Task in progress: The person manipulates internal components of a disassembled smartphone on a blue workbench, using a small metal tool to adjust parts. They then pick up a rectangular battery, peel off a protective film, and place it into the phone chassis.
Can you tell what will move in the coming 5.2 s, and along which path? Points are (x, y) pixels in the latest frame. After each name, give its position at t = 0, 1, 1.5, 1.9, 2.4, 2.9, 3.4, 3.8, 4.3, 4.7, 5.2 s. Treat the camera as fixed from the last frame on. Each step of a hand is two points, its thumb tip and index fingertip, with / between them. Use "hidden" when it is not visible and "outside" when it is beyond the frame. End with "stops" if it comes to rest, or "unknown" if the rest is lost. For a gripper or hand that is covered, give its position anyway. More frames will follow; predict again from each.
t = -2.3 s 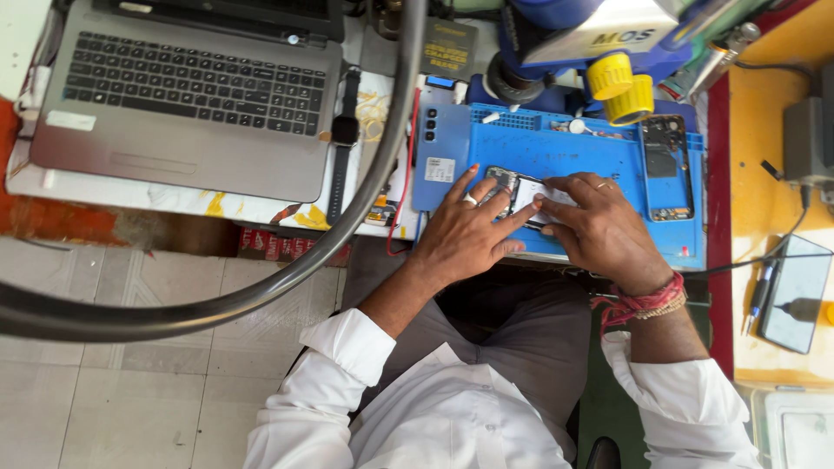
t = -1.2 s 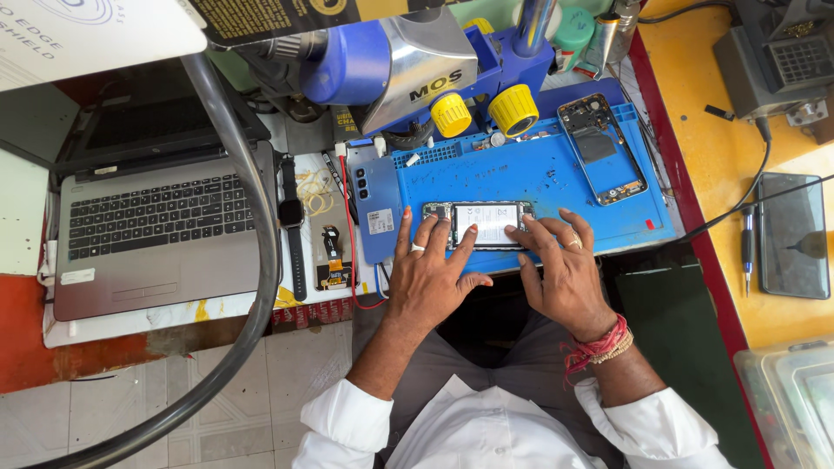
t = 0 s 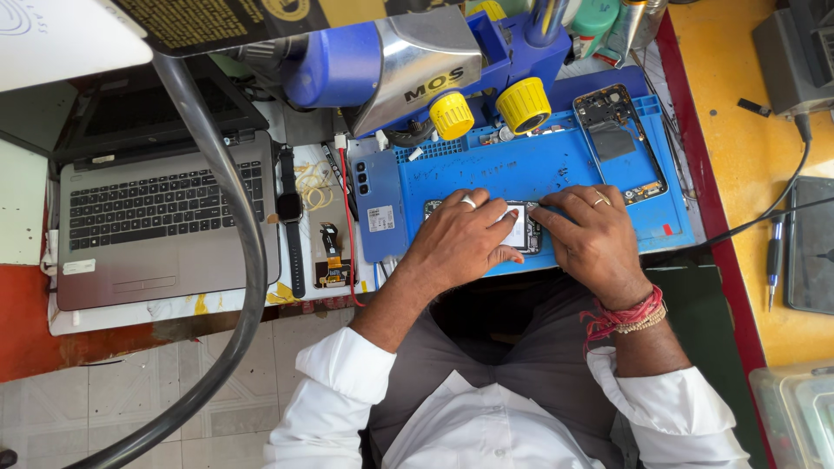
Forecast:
left hand: (522, 263)/(510, 219) (519, 269)/(526, 211) (521, 270)/(528, 214) (521, 273)/(525, 215) (523, 272)/(527, 215) (521, 271)/(525, 219) (520, 271)/(525, 216) (521, 258)/(530, 211) (521, 260)/(527, 215) (518, 261)/(527, 223) (523, 265)/(526, 223)
right hand: (554, 223)/(532, 209) (545, 238)/(540, 230) (514, 269)/(539, 284) (511, 265)/(540, 280) (511, 265)/(541, 280) (514, 265)/(544, 283) (518, 264)/(535, 242) (550, 250)/(559, 244) (672, 231)/(678, 230) (696, 147)/(702, 152) (692, 153)/(695, 155)

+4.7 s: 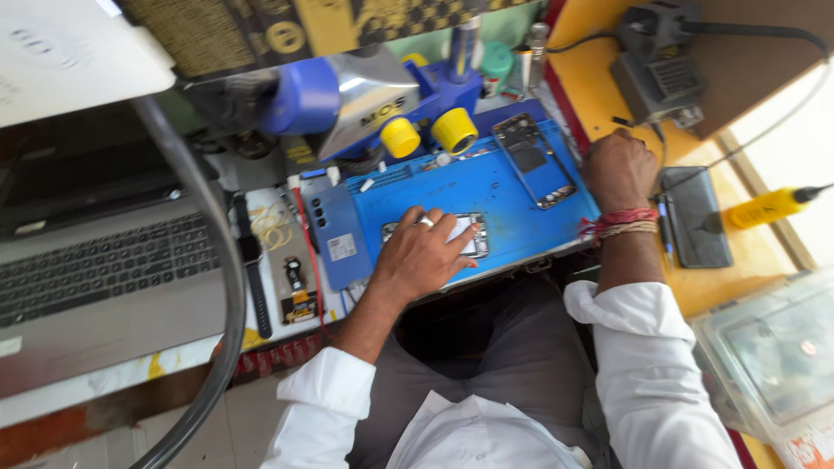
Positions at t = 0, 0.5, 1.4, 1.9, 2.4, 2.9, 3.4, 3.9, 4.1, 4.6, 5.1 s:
thin metal tweezers: hidden hidden (511, 213) (532, 220) (523, 234) stops
right hand: (594, 152)/(600, 155) (592, 157)/(595, 158) (524, 223)/(521, 216) (512, 224)/(518, 214) (498, 233)/(506, 225) (500, 232)/(510, 225) stops

